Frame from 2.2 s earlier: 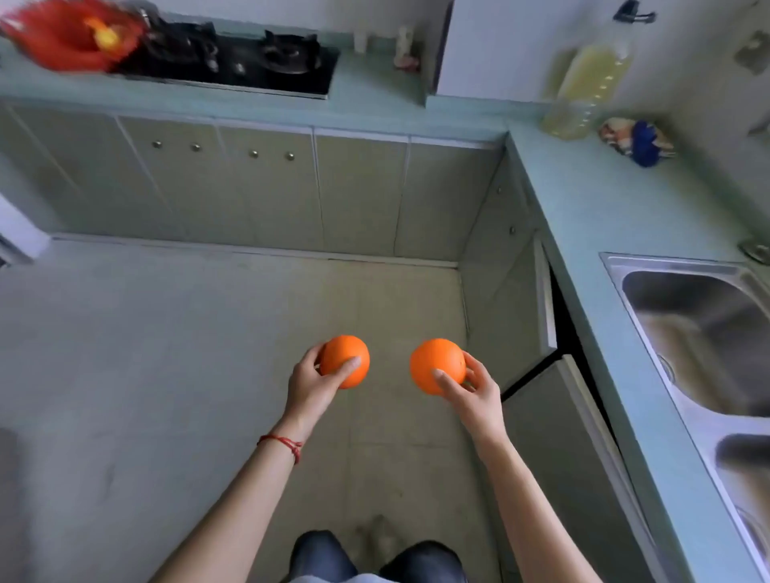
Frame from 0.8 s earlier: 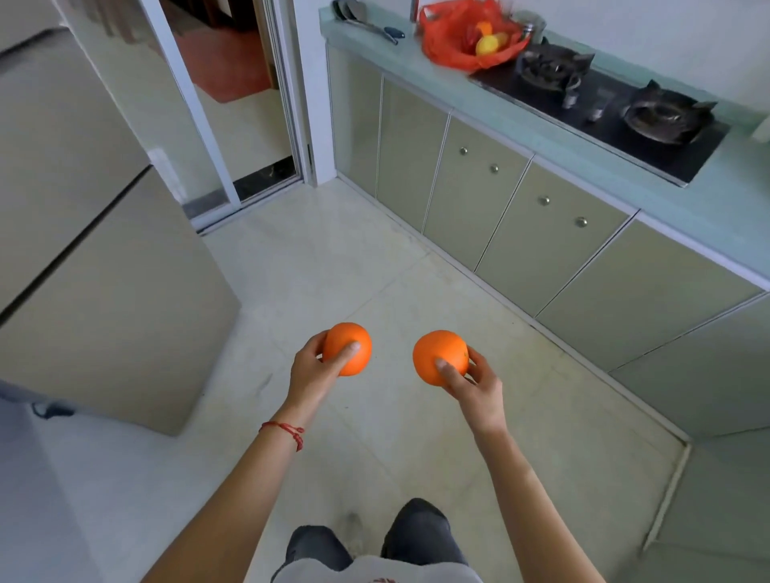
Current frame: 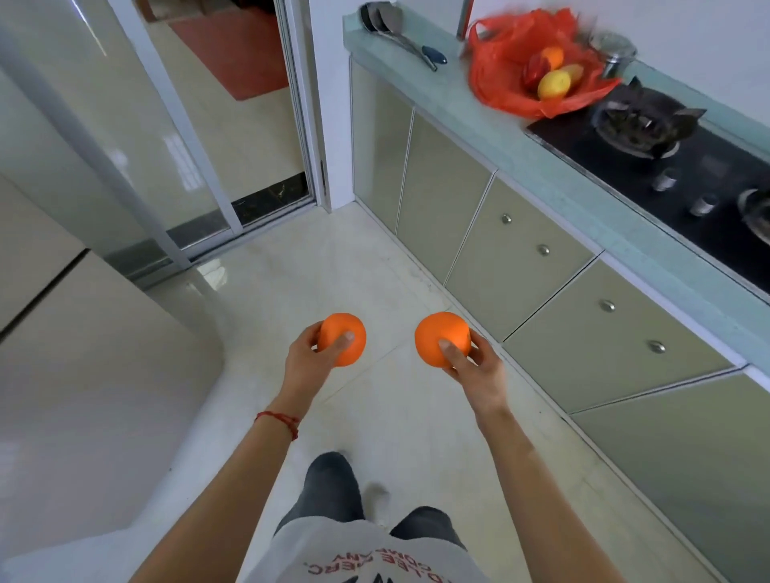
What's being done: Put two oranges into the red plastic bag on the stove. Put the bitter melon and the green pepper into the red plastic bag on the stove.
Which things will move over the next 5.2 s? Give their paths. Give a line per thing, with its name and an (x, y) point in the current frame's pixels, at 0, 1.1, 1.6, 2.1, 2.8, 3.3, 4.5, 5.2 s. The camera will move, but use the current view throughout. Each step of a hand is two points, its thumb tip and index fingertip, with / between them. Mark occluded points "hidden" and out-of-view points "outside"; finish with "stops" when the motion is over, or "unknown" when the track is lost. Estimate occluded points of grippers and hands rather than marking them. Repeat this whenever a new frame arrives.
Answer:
smaller orange: (342, 339) (378, 120) (426, 88) (476, 64) (518, 75) (524, 86) (517, 77) (517, 77)
larger orange: (443, 339) (437, 126) (470, 99) (506, 91) (543, 76) (544, 84) (538, 87) (538, 87)
left hand: (350, 330)/(330, 321) (387, 103)/(372, 110) (435, 72)/(424, 77) (487, 40)/(480, 65) (527, 67)/(523, 63) (531, 80)/(528, 74) (513, 74)/(519, 80) (531, 160)/(554, 177)
right hand: (441, 342)/(462, 328) (435, 118)/(451, 127) (469, 91)/(484, 104) (505, 83)/(519, 98) (537, 67)/(564, 80) (537, 75)/(565, 87) (520, 98)/(545, 105) (515, 195)/(532, 219)

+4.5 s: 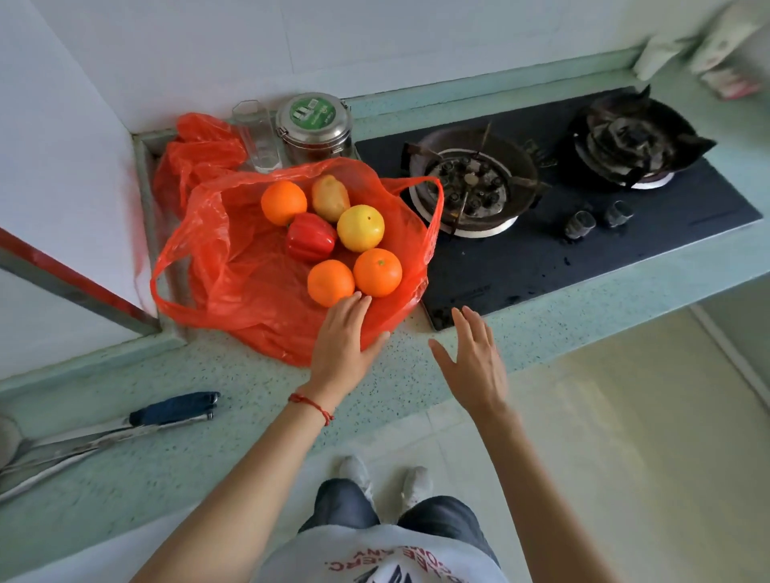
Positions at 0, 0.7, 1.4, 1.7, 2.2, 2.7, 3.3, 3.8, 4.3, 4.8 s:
left hand: (389, 329)/(368, 303) (658, 447)/(631, 393) outside outside outside outside outside outside outside outside
right hand: (432, 338)/(456, 306) (693, 495)/(731, 486) outside outside outside outside outside outside outside outside

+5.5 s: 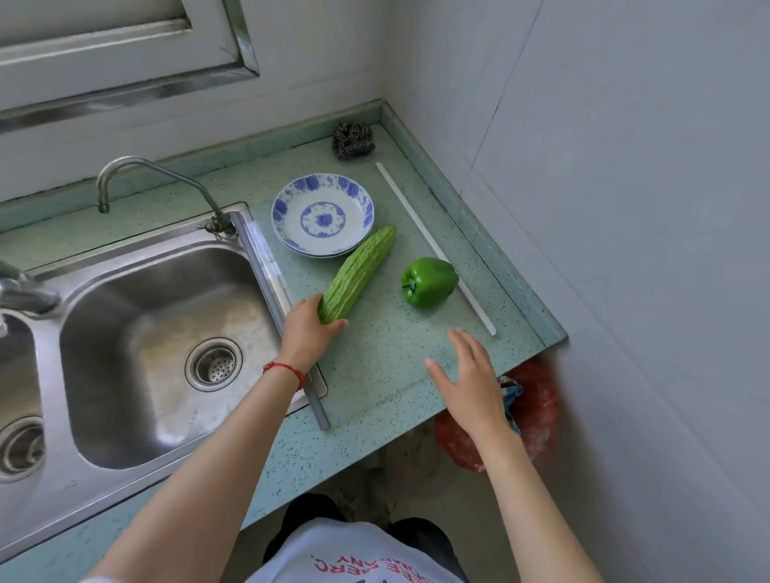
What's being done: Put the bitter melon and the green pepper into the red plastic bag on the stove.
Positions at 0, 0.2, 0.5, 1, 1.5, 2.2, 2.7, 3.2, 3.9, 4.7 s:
bitter melon: (344, 291) (340, 298) (333, 322) (302, 341) (278, 348) (195, 510) outside outside outside hidden
green bell pepper: (430, 282) (430, 282) (430, 282) (423, 282) (373, 328) (299, 429) outside outside outside hidden
left hand: (347, 319)/(326, 302) (347, 316)/(332, 307) (339, 328)/(331, 320) (305, 347)/(298, 339) (279, 360)/(275, 349) (209, 540)/(197, 528) outside outside outside unknown
right hand: (428, 357)/(450, 324) (428, 339)/(450, 306) (420, 304)/(439, 258) (414, 303)/(415, 255) (366, 325)/(378, 302) (290, 438)/(289, 405) outside outside outside unknown

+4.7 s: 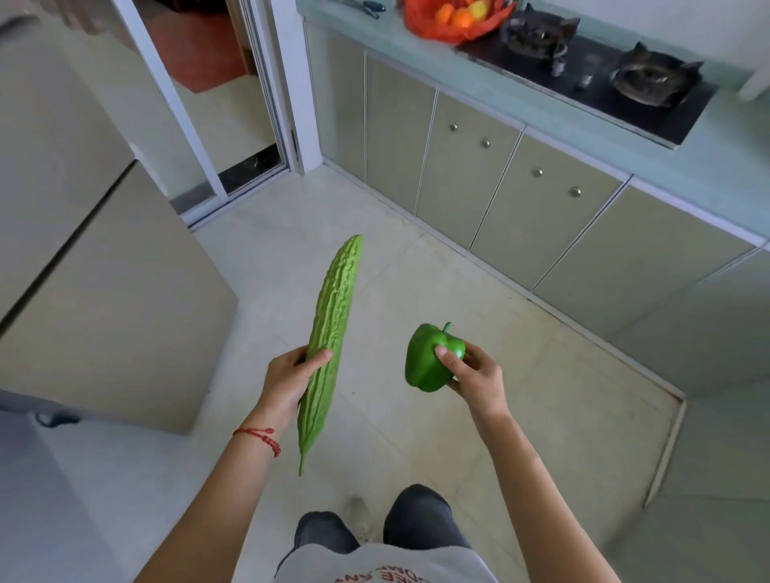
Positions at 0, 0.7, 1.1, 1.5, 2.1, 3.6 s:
bitter melon: (327, 340) (365, 158) (366, 102) (369, 53) (400, 15) (437, 6)
green bell pepper: (433, 357) (441, 166) (426, 111) (420, 63) (443, 17) outside
left hand: (331, 350)/(334, 352) (368, 165)/(368, 165) (367, 107)/(368, 108) (370, 57)/(371, 59) (401, 14)/(401, 22) (442, 3)/(437, 13)
right hand: (438, 350)/(445, 340) (443, 158)/(446, 159) (428, 103)/(431, 105) (422, 56)/(426, 59) (446, 8)/(449, 14) outside

